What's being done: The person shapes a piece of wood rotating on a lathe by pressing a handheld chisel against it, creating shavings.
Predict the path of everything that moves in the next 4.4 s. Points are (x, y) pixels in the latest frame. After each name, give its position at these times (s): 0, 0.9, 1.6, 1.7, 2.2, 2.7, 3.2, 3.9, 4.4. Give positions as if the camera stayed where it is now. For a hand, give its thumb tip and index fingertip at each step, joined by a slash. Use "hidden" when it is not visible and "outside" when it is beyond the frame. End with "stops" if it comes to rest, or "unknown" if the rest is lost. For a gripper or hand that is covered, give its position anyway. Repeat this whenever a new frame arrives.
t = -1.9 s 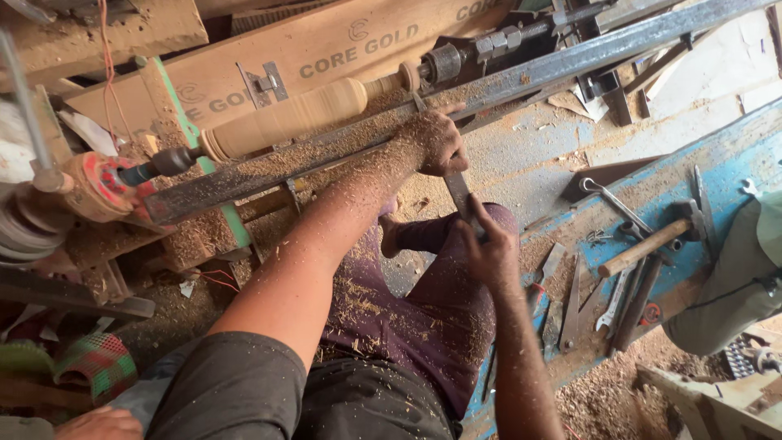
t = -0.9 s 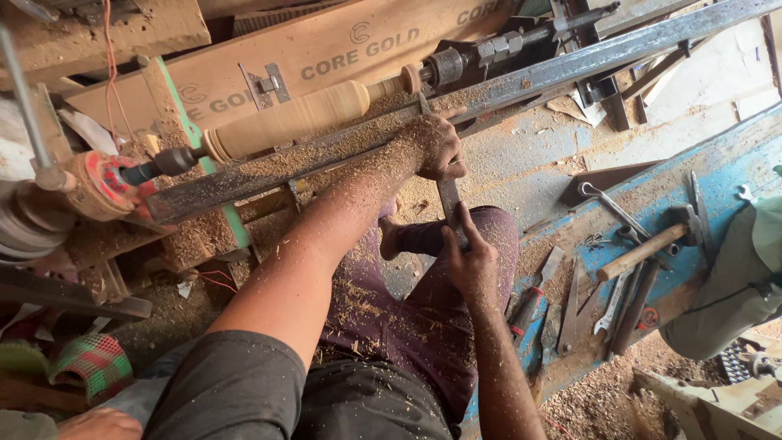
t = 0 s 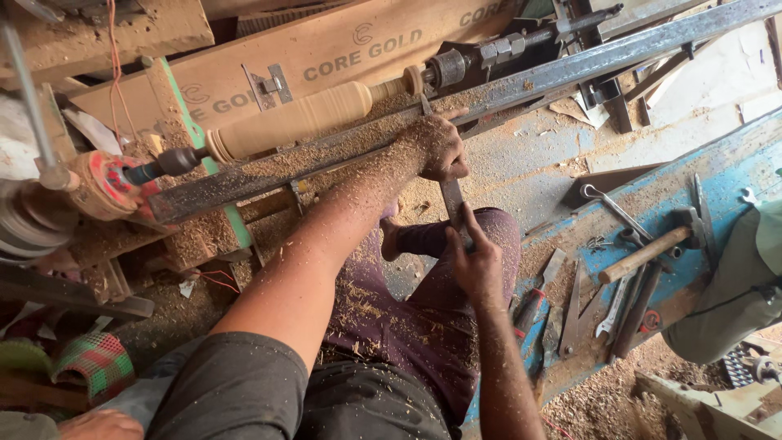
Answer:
flat metal chisel: (448, 187) (453, 183) (446, 187) (449, 185) (458, 181) (459, 181) (450, 185) (456, 182) (463, 179)
right hand: (449, 232)/(466, 203) (457, 229)/(470, 199) (445, 233)/(463, 205) (450, 230)/(467, 201) (463, 225)/(475, 195) (468, 223)/(477, 193) (452, 229)/(467, 201) (460, 224)/(474, 194) (474, 221)/(483, 190)

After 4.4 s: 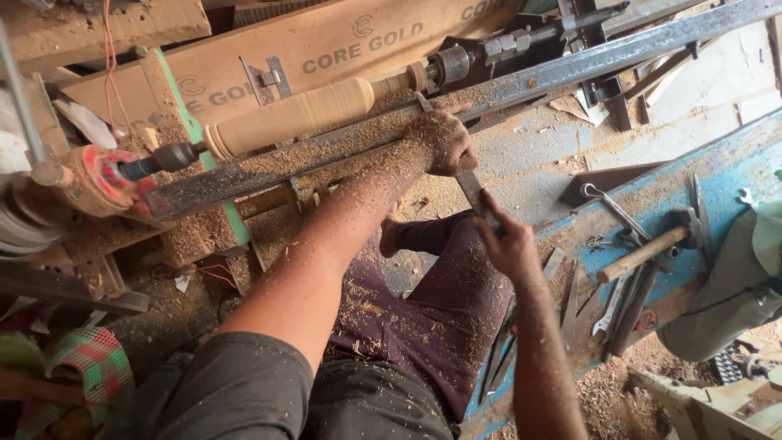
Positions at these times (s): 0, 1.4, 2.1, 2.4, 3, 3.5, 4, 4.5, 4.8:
flat metal chisel: (466, 178) (450, 184) (458, 178) (452, 185) (464, 180) (463, 179) (454, 183) (452, 182) (470, 178)
right hand: (476, 222)/(485, 190) (452, 230)/(468, 202) (461, 218)/(475, 187) (453, 228)/(470, 200) (470, 222)/(479, 192) (473, 220)/(482, 189) (456, 227)/(472, 198) (454, 229)/(470, 200) (482, 219)/(490, 188)

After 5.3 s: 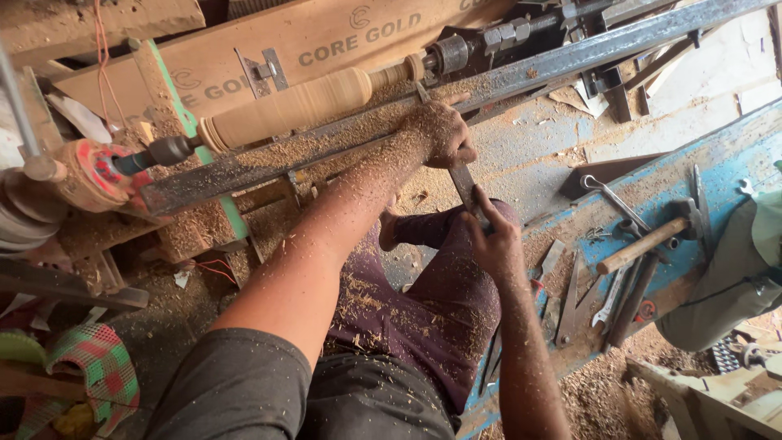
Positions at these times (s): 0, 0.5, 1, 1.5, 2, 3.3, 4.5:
right hand: (464, 217)/(478, 185) (451, 219)/(470, 189) (459, 224)/(475, 195) (473, 211)/(484, 181) (451, 220)/(469, 191) (459, 217)/(475, 187) (477, 208)/(490, 177)

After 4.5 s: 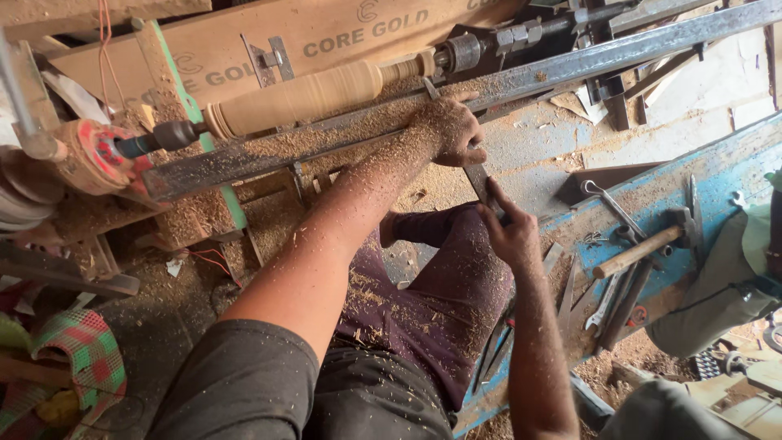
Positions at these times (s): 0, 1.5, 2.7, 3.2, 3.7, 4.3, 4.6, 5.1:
left hand: (482, 158)/(464, 150) (484, 158)/(469, 148) (483, 148)/(458, 152) (481, 153)/(465, 148) (481, 151)/(464, 147) (477, 140)/(446, 137) (477, 148)/(457, 152) (476, 152)/(456, 152)
right hand: (480, 208)/(493, 177) (483, 207)/(496, 176) (456, 214)/(475, 186) (467, 209)/(483, 181) (467, 208)/(482, 180) (462, 211)/(478, 186) stops

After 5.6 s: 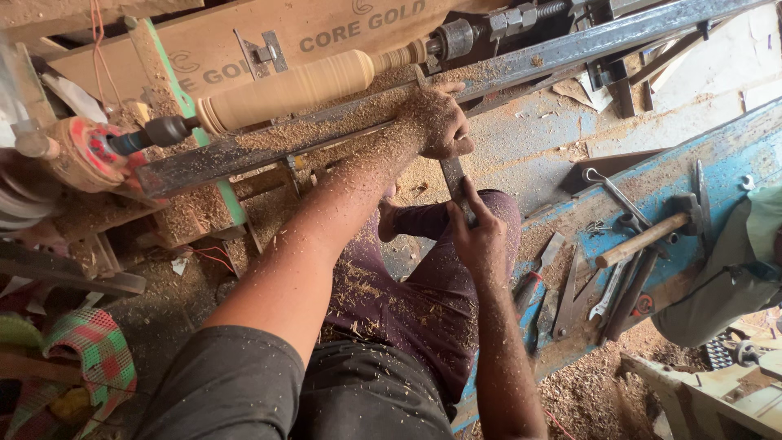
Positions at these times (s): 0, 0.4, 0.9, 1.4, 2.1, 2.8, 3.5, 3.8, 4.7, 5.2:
left hand: (469, 142)/(444, 145) (470, 148)/(447, 143) (476, 145)/(448, 140) (471, 143)/(446, 142) (465, 155)/(447, 139) (464, 155)/(442, 147) (460, 161)/(443, 146) stops
right hand: (451, 208)/(468, 179) (446, 205)/(464, 176) (449, 209)/(466, 182) (451, 203)/(466, 174) (436, 207)/(456, 179) stops

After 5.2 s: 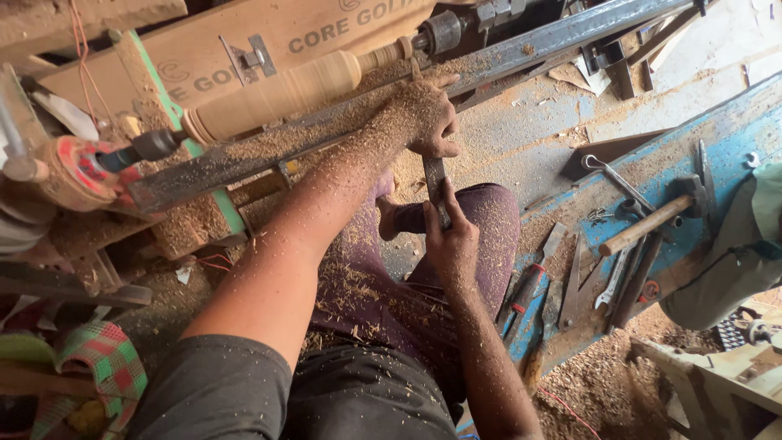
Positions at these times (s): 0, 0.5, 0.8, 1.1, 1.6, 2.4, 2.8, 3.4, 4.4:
right hand: (427, 206)/(448, 177) (430, 207)/(448, 178) (436, 205)/(454, 174) (441, 204)/(457, 175) (432, 204)/(452, 174) (438, 208)/(454, 178) (438, 205)/(455, 177) (427, 207)/(445, 179) (448, 201)/(462, 170)

